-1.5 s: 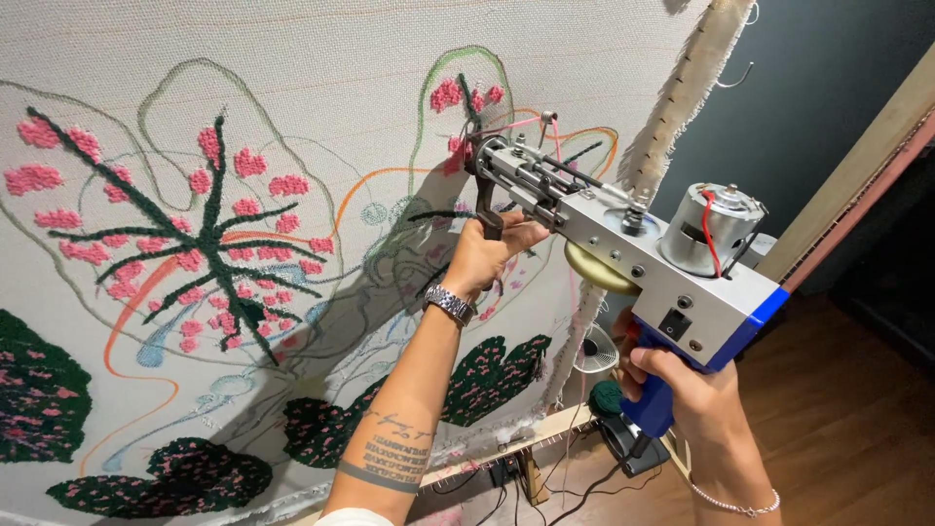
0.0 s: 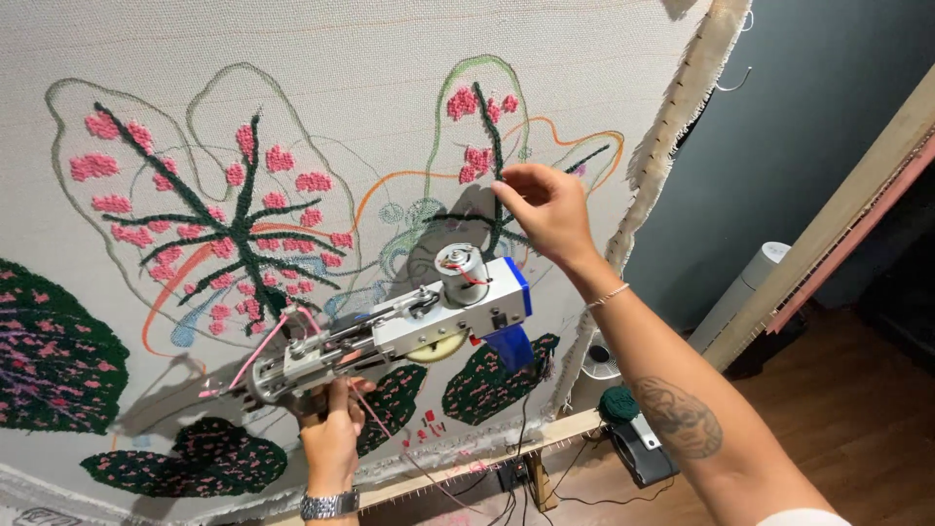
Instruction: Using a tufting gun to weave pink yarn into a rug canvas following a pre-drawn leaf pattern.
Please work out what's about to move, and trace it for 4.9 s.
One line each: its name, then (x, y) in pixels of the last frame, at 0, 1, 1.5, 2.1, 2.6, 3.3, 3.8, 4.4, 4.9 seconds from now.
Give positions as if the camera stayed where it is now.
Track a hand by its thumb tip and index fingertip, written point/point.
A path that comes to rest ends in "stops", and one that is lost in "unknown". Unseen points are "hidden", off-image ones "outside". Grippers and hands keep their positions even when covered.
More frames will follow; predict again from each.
silver and blue tufting gun: (402, 333) (412, 333) (387, 338) (389, 340) (393, 325) (552, 295) (610, 299) (585, 307) (592, 320)
left hand: (339, 377)/(350, 367) (353, 372)/(365, 351) (335, 385)/(344, 367) (333, 395)/(350, 396) (337, 383)/(354, 387) (477, 337)/(481, 320) (519, 333)/(531, 316) (496, 326)/(511, 326) (500, 334)/(511, 338)
right hand: (494, 188)/(497, 179) (504, 195)/(506, 190) (493, 210)/(501, 206) (491, 186)/(497, 189) (501, 242)/(481, 248) (622, 353)/(614, 351) (711, 353)/(667, 345) (711, 348)/(683, 310) (726, 360)/(696, 301)

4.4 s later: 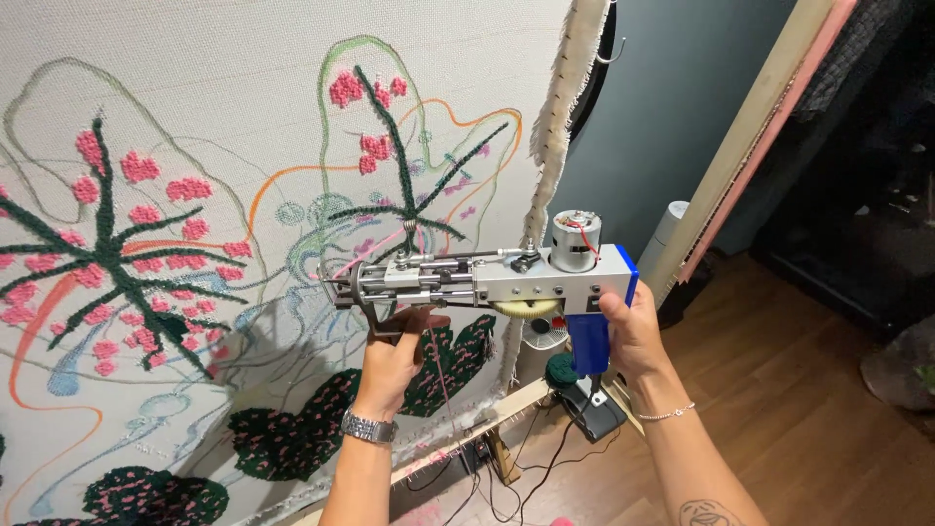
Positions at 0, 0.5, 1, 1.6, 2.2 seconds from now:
silver and blue tufting gun: (500, 282) (508, 293) (500, 296) (499, 296) (518, 291)
left hand: (420, 316)/(435, 313) (424, 323)/(437, 325) (417, 325)/(433, 324) (414, 325)/(431, 325) (432, 331)/(434, 315)
right hand: (610, 299)/(587, 271) (622, 308)/(597, 260) (572, 336)/(566, 320) (563, 335)/(557, 326) (574, 338)/(559, 325)

